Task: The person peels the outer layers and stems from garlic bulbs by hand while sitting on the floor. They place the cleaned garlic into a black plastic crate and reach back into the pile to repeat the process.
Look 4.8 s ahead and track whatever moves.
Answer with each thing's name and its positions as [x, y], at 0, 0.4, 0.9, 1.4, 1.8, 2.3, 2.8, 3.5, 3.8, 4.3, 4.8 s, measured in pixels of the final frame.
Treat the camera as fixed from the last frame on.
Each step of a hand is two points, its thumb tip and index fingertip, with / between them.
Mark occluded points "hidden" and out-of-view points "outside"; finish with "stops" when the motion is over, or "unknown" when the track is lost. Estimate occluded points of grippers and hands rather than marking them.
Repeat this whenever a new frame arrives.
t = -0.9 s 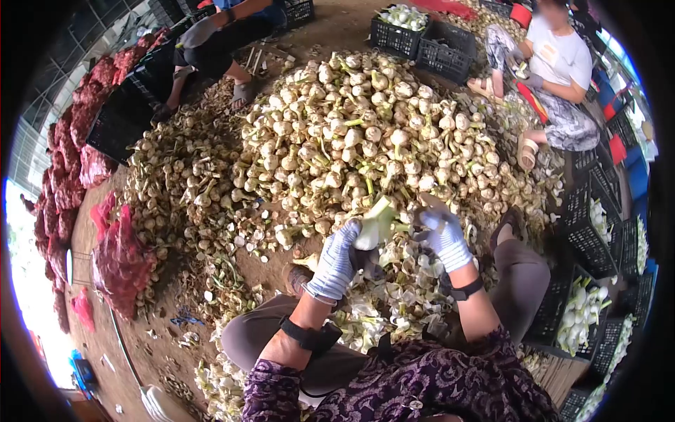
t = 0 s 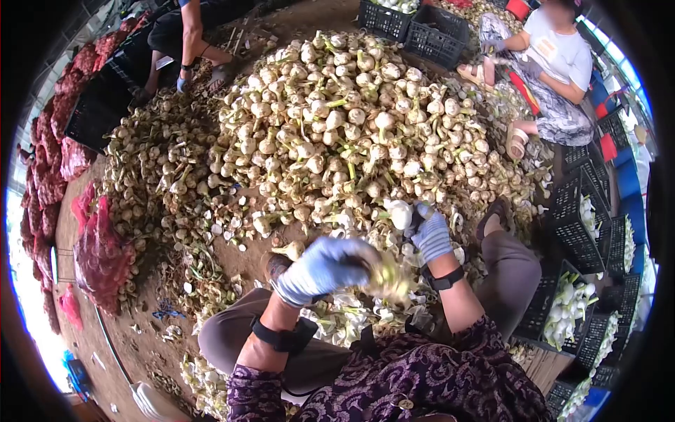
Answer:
white garlic bulb with green stem: [400, 214] [375, 227] [334, 224] [255, 227] [317, 255] [387, 287] [410, 309] [422, 294] [427, 288] stops
garlic bulb with thick stem: hidden hidden hidden hidden [334, 226] [406, 255] [435, 274] [460, 250] [445, 253] [443, 242] [443, 244]
left hand: [369, 273]/[373, 256] [367, 233]/[371, 245] [314, 211]/[319, 206] [246, 206]/[252, 203] [323, 229]/[314, 219] [419, 275]/[405, 238] [444, 298]/[438, 256] [475, 279]/[453, 218] [450, 263]/[446, 244] [454, 269]/[439, 227] [450, 258]/[443, 232]
right hand: [418, 201]/[408, 202] [388, 218]/[388, 211] [370, 204]/[355, 200] [297, 261]/[287, 248] [334, 239]/[342, 214] [419, 237]/[417, 230] [456, 267]/[451, 255] [477, 241]/[472, 236] [460, 260]/[461, 248] [470, 254]/[465, 244] [467, 236]/[464, 214]

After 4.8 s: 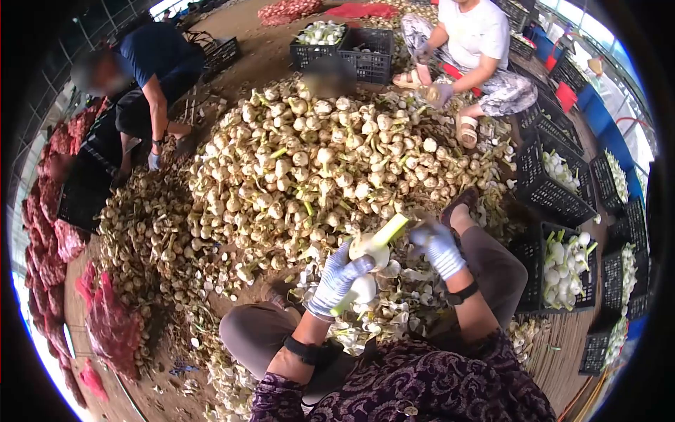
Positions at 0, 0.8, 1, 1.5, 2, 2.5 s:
white garlic bulb with green stem: [362, 288] [374, 317] [370, 299] [378, 293] [387, 287] [381, 284]
garlic bulb with thick stem: [368, 251] [397, 234] [404, 235] [401, 251] stops
left hand: [371, 261]/[372, 240] [395, 300]/[398, 283] [390, 276]/[381, 259] [368, 270]/[364, 269] [404, 261]/[403, 264] [395, 259]/[395, 259]
right hand: [411, 236]/[406, 217] [422, 217]/[419, 215] [427, 220]/[425, 216] [430, 228]/[424, 231] [430, 234]/[430, 235] [413, 243]/[423, 240]

